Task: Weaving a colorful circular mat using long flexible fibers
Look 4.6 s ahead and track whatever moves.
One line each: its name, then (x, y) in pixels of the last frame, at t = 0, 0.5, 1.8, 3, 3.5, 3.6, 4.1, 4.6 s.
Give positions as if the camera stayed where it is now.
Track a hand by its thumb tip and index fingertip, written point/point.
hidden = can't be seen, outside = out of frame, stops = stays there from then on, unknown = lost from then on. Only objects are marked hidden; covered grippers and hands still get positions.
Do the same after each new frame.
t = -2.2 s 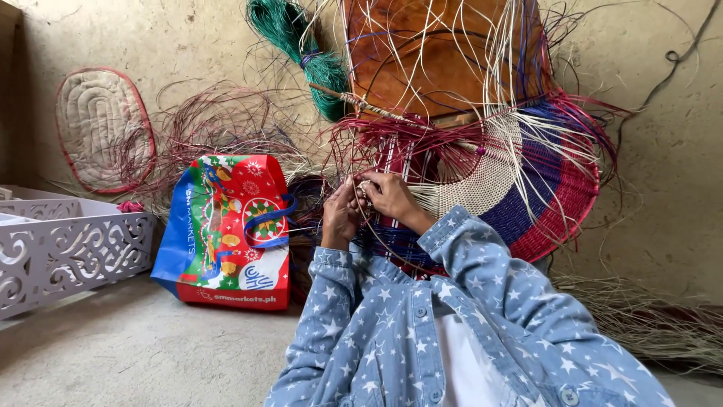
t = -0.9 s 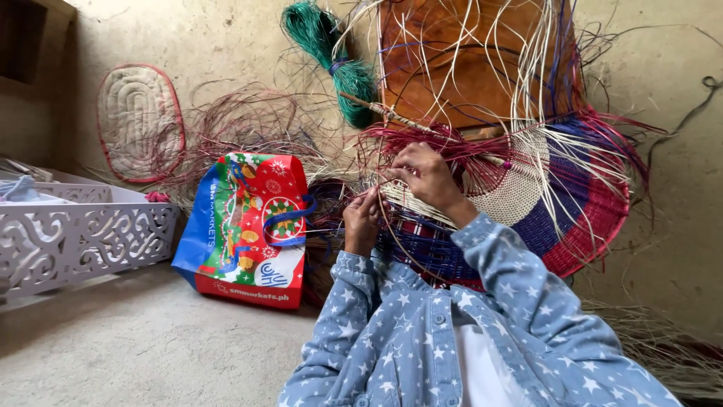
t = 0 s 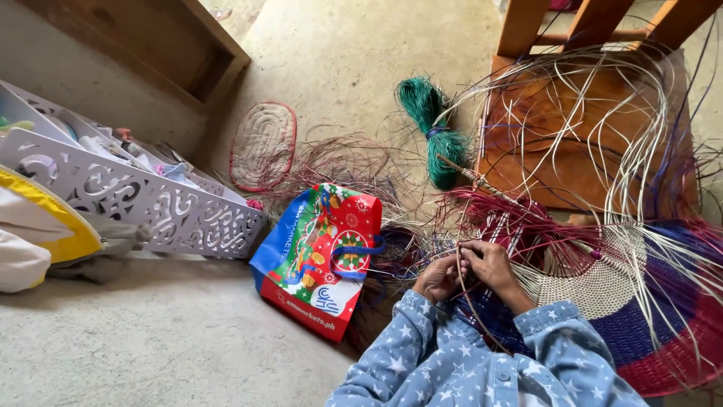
red, blue and cream woven circular mat: (587, 296) (586, 295) (598, 285) (585, 287) (582, 281) (582, 282) (578, 286) (579, 277)
left hand: (460, 253)/(461, 253) (459, 250)/(457, 245) (456, 240)/(456, 240) (469, 244)/(471, 242) (467, 238)/(468, 236) (467, 239)/(468, 237) (469, 237)/(470, 238) (461, 237)/(463, 238)
right hand: (461, 250)/(458, 247) (463, 251)/(463, 252) (456, 247)/(454, 244) (474, 250)/(478, 244) (474, 245)/(478, 246) (474, 243)/(479, 245) (478, 245)/(481, 245) (463, 275)/(483, 279)

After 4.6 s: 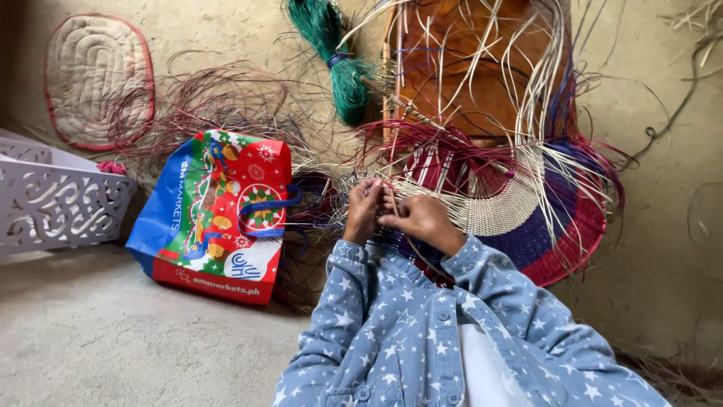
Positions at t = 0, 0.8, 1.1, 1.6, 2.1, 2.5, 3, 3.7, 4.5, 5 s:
red, blue and cream woven circular mat: (491, 203) (499, 210) (500, 211) (498, 210) (501, 208) (504, 216) (502, 203) (520, 209) (481, 227) (478, 229)
left hand: (380, 178)/(382, 178) (372, 174)/(387, 178) (381, 179)/(389, 178) (385, 178)/(386, 181) (366, 182)/(361, 191) (401, 146)/(397, 142) (498, 142)/(482, 151) (539, 138)/(528, 138) (522, 187)/(517, 185) (523, 186)/(519, 182)
right hand: (387, 219)/(406, 218) (394, 212)/(408, 228) (394, 211)/(409, 228) (391, 214)/(404, 230) (393, 226)/(397, 220) (494, 208)/(497, 201) (501, 228)/(505, 218) (445, 230)/(450, 210) (508, 200)/(519, 196) (529, 203)/(531, 204)

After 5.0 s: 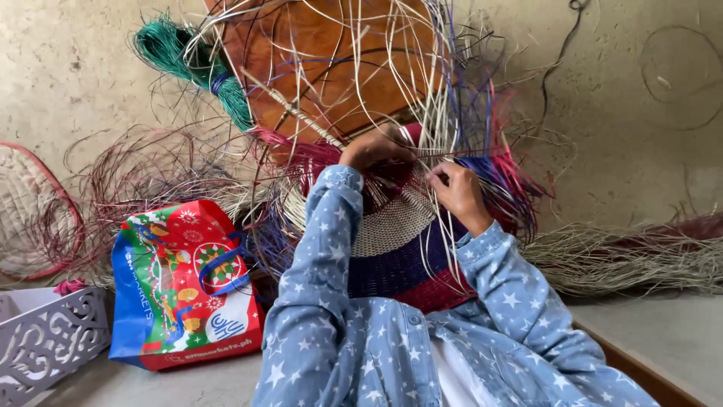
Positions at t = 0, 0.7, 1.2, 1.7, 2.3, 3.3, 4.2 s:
right hand: (429, 177)/(431, 176) (411, 129)/(402, 130) (410, 148)/(407, 145) (401, 159)/(405, 158) (422, 159)/(420, 167) (408, 147)/(408, 145) (419, 153)/(422, 168)

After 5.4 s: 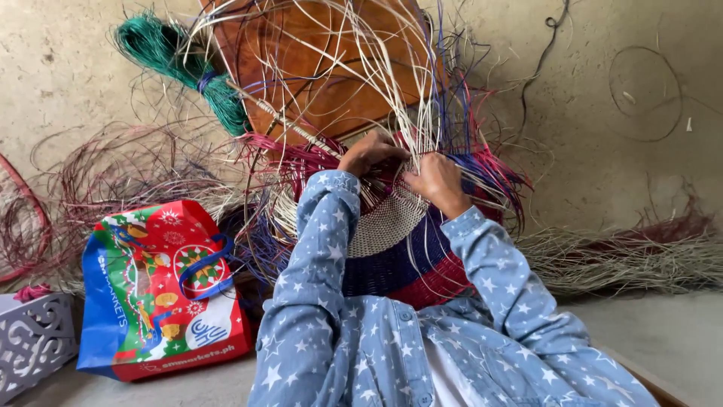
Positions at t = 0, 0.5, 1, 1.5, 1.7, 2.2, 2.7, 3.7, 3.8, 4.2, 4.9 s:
right hand: (411, 175)/(419, 180) (412, 159)/(416, 166) (405, 112)/(409, 106) (405, 150)/(411, 149) (408, 146)/(412, 142) (413, 126)/(418, 143) (409, 148)/(412, 142) (418, 158)/(422, 150) (429, 158)/(426, 148) (416, 168)/(430, 173) (416, 132)/(416, 143)

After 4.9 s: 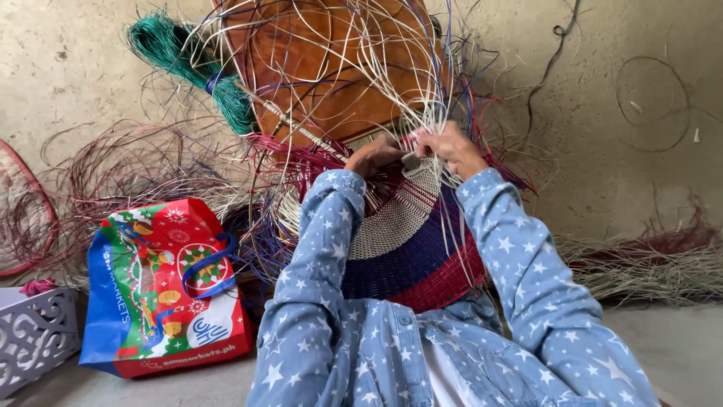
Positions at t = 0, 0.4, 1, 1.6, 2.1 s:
right hand: (421, 138)/(421, 149) (414, 146)/(420, 144) (423, 160)/(434, 157) (423, 159)/(422, 151) (425, 161)/(439, 166)

